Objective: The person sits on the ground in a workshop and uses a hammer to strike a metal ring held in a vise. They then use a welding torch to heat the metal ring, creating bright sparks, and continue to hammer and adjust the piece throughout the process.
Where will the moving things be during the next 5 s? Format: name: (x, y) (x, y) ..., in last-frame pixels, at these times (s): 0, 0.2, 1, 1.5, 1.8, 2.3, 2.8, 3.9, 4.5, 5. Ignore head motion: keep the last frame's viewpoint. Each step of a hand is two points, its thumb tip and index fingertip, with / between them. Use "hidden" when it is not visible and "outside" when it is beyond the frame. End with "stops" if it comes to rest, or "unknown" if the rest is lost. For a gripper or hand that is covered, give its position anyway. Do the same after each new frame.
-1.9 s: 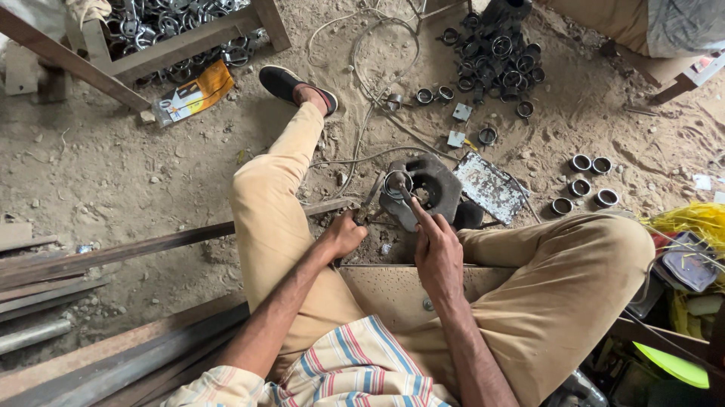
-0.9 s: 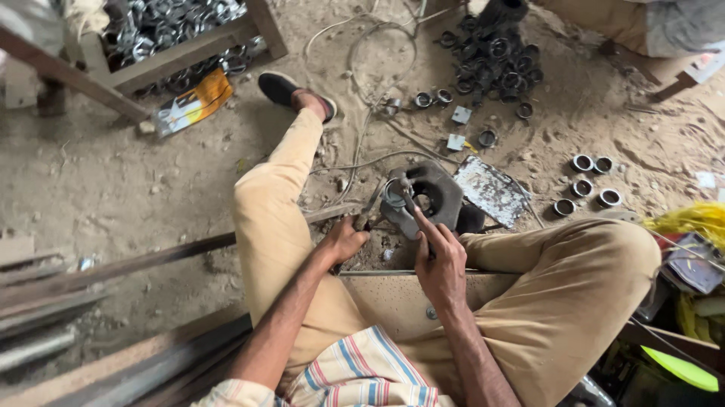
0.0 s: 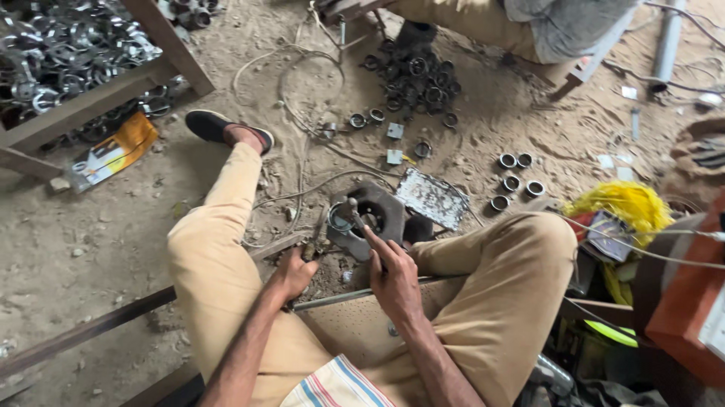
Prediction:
small ball-peen hammer: (361, 223) (363, 222) (362, 221) (361, 219) (363, 215) (357, 222) (372, 213) (384, 213) (375, 212) (362, 218)
metal pliers: (316, 235) (319, 232) (323, 232) (322, 228) (303, 224) (296, 220) (312, 220) (320, 224) stops
metal ring with cross rod: (342, 216) (346, 215) (345, 213) (344, 210) (324, 200) (315, 192) (335, 191) (343, 199) (347, 207) (346, 209)
left hand: (314, 262)/(313, 257) (316, 259)/(316, 251) (330, 254)/(321, 266) (325, 251)/(321, 261) (314, 241)/(313, 250) (306, 235)/(309, 252) (316, 239)/(317, 246) (322, 243)/(314, 257) (323, 251)/(313, 264) (325, 248)/(318, 243)
right hand: (374, 252)/(368, 224) (375, 251)/(368, 223) (377, 248)/(368, 221) (374, 247)/(368, 221) (377, 244)/(372, 217) (371, 248)/(367, 222) (381, 241)/(379, 216) (385, 237)/(389, 211) (381, 239)/(383, 213) (374, 245)/(367, 218)

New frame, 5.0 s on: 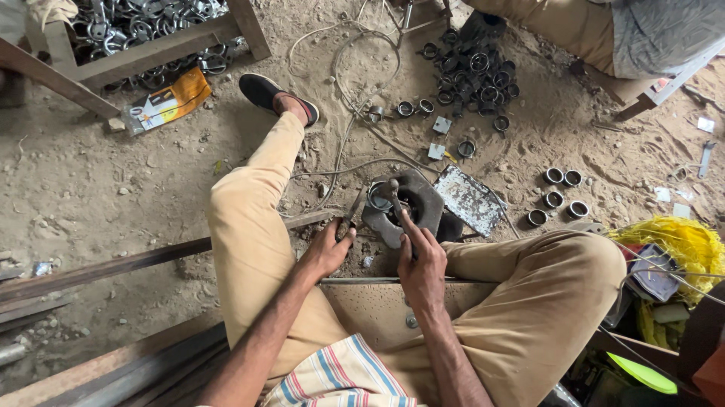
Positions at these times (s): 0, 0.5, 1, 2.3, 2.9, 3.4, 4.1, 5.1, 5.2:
small ball-peen hammer: (399, 207) (397, 207) (396, 207) (398, 208) (408, 206) (407, 214) (422, 212) (428, 209) (428, 208)
metal pliers: (355, 209) (356, 205) (358, 203) (341, 197) (343, 199) (354, 203) stops
metal ring with cross rod: (381, 196) (381, 195) (379, 194) (364, 179) (367, 185) (379, 194) stops
left hand: (353, 230)/(346, 224) (356, 223)/(353, 226) (358, 222)/(351, 233) (347, 215)/(344, 229) (348, 216)/(336, 218) (352, 223)/(344, 234) stops
right hand: (406, 236)/(405, 207) (406, 237)/(403, 207) (406, 238)/(403, 209) (407, 236)/(403, 209) (414, 236)/(414, 208) (414, 245)/(413, 217) (425, 240)/(431, 213) (427, 237)/(434, 206) (427, 237)/(434, 205)

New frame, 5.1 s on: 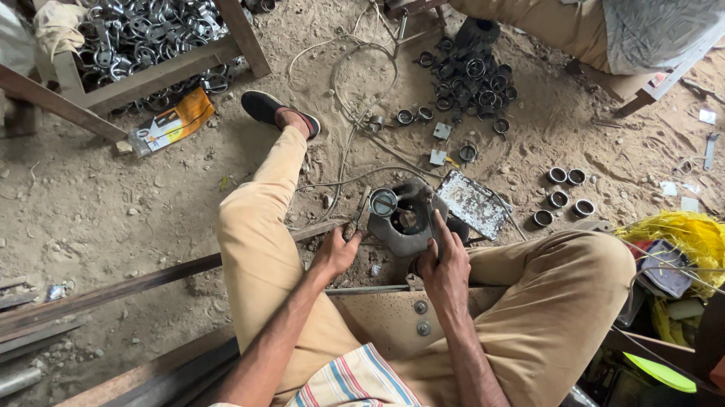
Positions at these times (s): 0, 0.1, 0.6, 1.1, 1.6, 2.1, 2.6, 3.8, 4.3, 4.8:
small ball-peen hammer: (433, 215) (433, 214) (432, 214) (433, 215) (432, 215) (434, 211) (429, 214) (414, 212) (404, 207) (404, 206)
metal pliers: (360, 213) (360, 212) (360, 212) (360, 212) (353, 214) (340, 210) stops
metal ring with cross rod: (383, 202) (383, 203) (383, 203) (384, 202) (378, 204) (365, 198) stops
left hand: (358, 233)/(350, 236) (359, 232)/(352, 235) (358, 232)/(353, 235) (359, 231)/(347, 232) (354, 233)/(347, 239) (346, 231)/(338, 232) (347, 229)/(341, 230) (341, 234)/(332, 232) (341, 234)/(335, 237) (343, 233)/(331, 231)
right hand: (433, 243)/(438, 212) (433, 243)/(438, 211) (433, 242)/(438, 212) (432, 240)/(439, 212) (433, 237)/(438, 210) (434, 240)/(438, 206) (430, 240)/(435, 209) (419, 240)/(420, 212) (413, 240)/(412, 209) (413, 242)/(410, 207)

